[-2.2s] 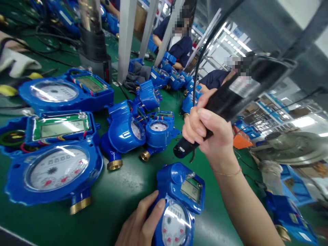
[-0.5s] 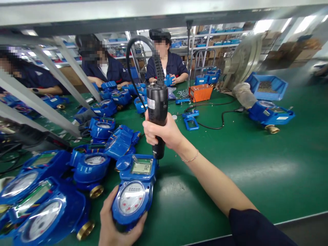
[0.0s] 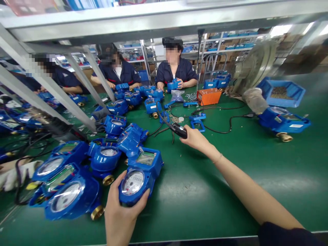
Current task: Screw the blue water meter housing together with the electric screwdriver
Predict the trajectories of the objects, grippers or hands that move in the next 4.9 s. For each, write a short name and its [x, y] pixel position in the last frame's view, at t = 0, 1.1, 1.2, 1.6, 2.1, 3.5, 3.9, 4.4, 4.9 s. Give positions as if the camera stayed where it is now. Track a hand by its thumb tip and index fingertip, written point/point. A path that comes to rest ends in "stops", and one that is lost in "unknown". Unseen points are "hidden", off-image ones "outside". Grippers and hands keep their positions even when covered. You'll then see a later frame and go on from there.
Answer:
blue water meter: [139, 176] [148, 174] [150, 175] [161, 155] [169, 166] [166, 165] stops
black electric screwdriver: [183, 133] [212, 150] [212, 150] [212, 150] [212, 150] [203, 146] [203, 147] [210, 104] [170, 113]
left hand: [146, 187]/[124, 171] [134, 177]/[137, 167] [140, 176]/[138, 164] [157, 167]/[150, 141] [156, 164]/[161, 157] [151, 167]/[151, 155] [149, 169]/[138, 153] [153, 180]/[127, 161] [164, 181]/[140, 160]
right hand: [182, 138]/[183, 132] [164, 154]/[160, 162] [161, 157]/[160, 160] [169, 160]/[168, 135] [181, 175]/[169, 163] [195, 149]/[192, 140] [199, 148]/[196, 138] [192, 101]/[196, 96] [154, 115]/[162, 107]

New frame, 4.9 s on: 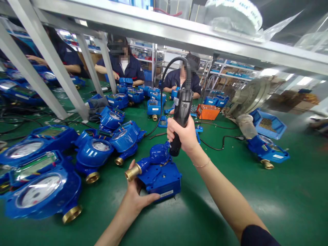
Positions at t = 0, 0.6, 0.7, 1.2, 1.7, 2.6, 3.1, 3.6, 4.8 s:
blue water meter: [160, 174] [164, 174] [163, 174] [163, 177] [166, 176] [163, 173] [162, 174] [163, 174] [166, 176]
black electric screwdriver: [180, 122] [183, 133] [183, 133] [177, 133] [186, 135] [184, 134] [198, 123] [203, 135] [209, 124]
left hand: [158, 190]/[134, 162] [158, 190]/[146, 166] [158, 190]/[146, 166] [159, 194]/[149, 168] [160, 193]/[150, 171] [160, 190]/[145, 168] [158, 189]/[144, 167] [160, 188]/[144, 168] [167, 195]/[150, 182]
right hand: [166, 120]/[174, 115] [171, 130]/[178, 127] [171, 130]/[178, 127] [167, 132]/[170, 124] [176, 132]/[180, 126] [174, 133]/[179, 129] [187, 122]/[192, 117] [188, 137]/[192, 130] [198, 124]/[201, 120]

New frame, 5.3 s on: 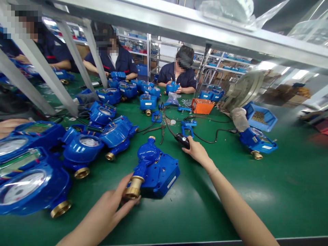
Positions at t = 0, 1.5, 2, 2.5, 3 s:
black electric screwdriver: [188, 145] [194, 157] [192, 154] [183, 100] [156, 113]
left hand: [131, 197]/[133, 175] [156, 158]/[156, 149] [141, 178]/[148, 149] [142, 175]/[152, 149] [141, 174]/[152, 149]
right hand: [183, 149]/[185, 143] [154, 193]/[169, 151] [187, 150]/[187, 141] [162, 103]/[173, 97] [138, 117]/[151, 110]

